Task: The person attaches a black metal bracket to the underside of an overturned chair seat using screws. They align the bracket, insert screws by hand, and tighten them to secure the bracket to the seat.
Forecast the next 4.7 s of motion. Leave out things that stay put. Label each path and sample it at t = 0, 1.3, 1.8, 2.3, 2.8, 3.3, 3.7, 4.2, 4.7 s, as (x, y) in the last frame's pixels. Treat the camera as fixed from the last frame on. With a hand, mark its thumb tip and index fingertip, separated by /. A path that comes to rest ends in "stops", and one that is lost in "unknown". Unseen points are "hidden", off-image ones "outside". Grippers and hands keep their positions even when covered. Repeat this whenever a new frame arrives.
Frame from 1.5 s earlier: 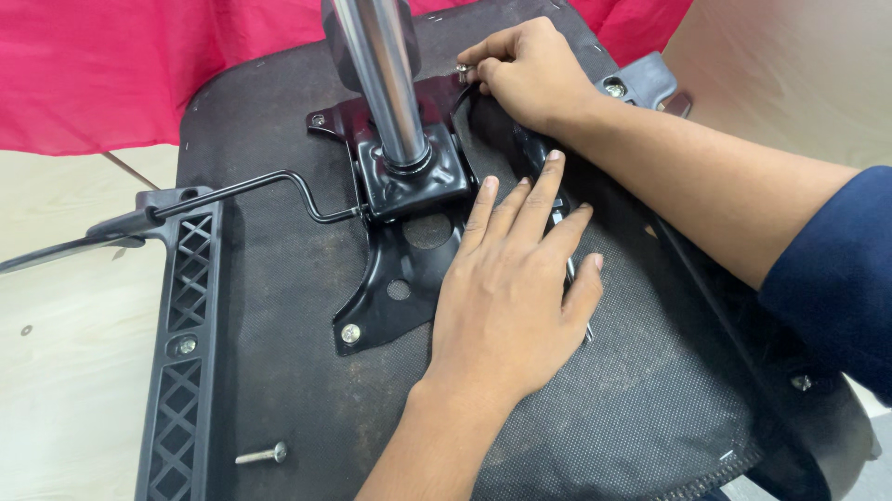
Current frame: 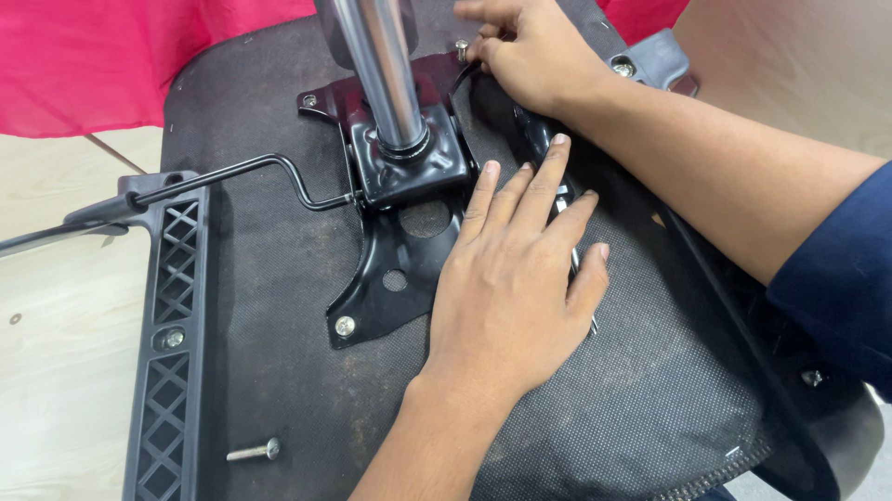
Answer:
right hand: (482, 48)/(459, 32) (494, 43)/(457, 37) (486, 48)/(462, 34) (474, 46)/(466, 41) (463, 48)/(455, 36) (453, 41)/(458, 37) (453, 44)/(455, 34) (455, 51)/(460, 51) (455, 56)/(465, 57)

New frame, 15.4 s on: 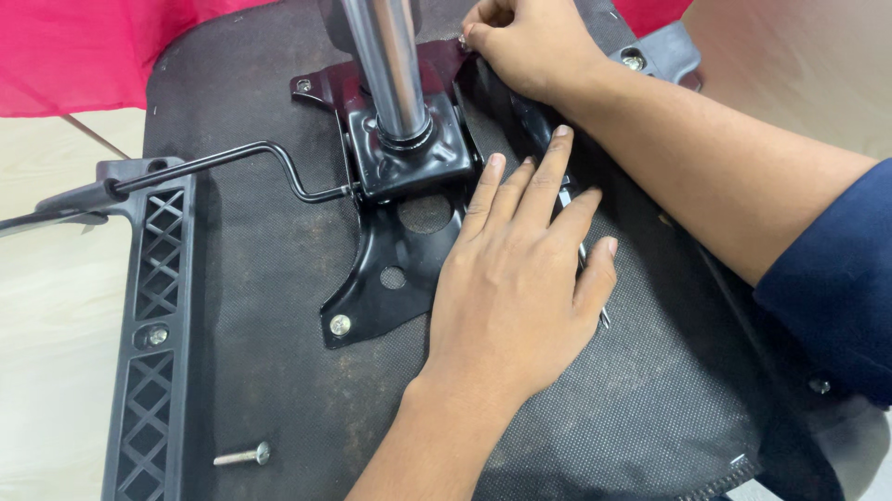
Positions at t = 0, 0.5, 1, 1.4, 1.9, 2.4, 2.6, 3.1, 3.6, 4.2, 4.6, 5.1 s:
right hand: (470, 33)/(472, 27) (473, 22)/(473, 25) (472, 20)/(468, 33) (467, 14)/(469, 24) (471, 15)/(464, 20) (470, 18)/(463, 28) (476, 16)/(476, 33) (482, 14)/(479, 35) (478, 14)/(475, 39) stops

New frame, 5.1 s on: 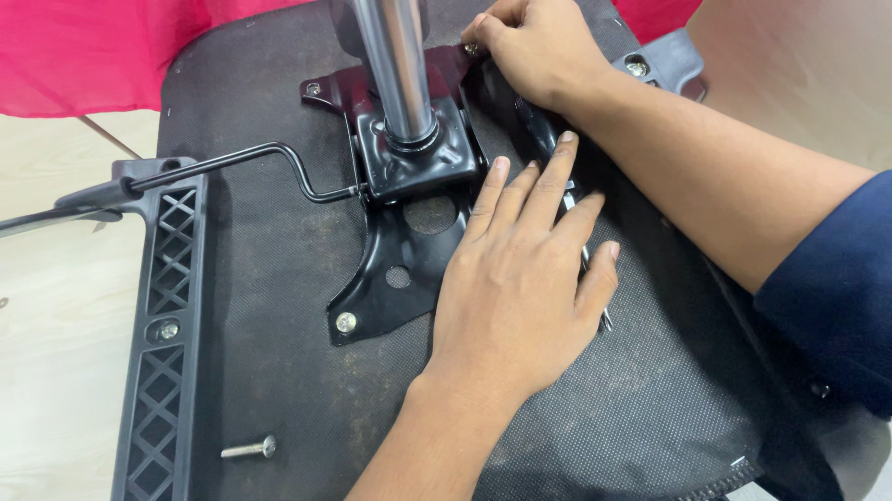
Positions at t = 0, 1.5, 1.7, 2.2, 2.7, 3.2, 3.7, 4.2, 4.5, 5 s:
right hand: (479, 20)/(471, 31) (486, 19)/(478, 40) (491, 17)/(485, 48) (491, 14)/(485, 39) (478, 34)/(478, 38) (462, 43)/(473, 41) (454, 42)/(463, 38) (458, 39)/(469, 36) (464, 49)/(480, 39) (466, 48)/(479, 39)

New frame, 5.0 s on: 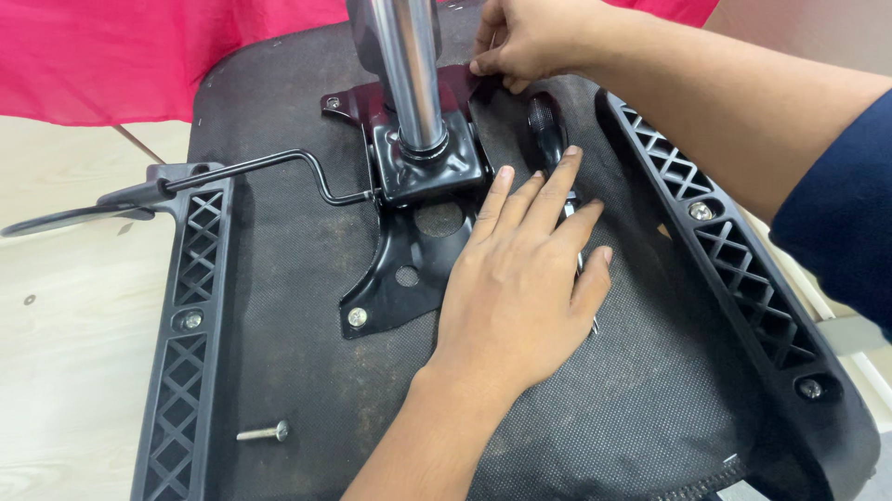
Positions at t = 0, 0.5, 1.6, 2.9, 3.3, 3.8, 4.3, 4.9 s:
left hand: (603, 255)/(590, 211) (604, 254)/(590, 211) (601, 252)/(589, 211) (598, 250)/(586, 209) (598, 246)/(586, 206) (598, 245)/(583, 205) (597, 244)/(584, 202) (594, 239)/(580, 195)

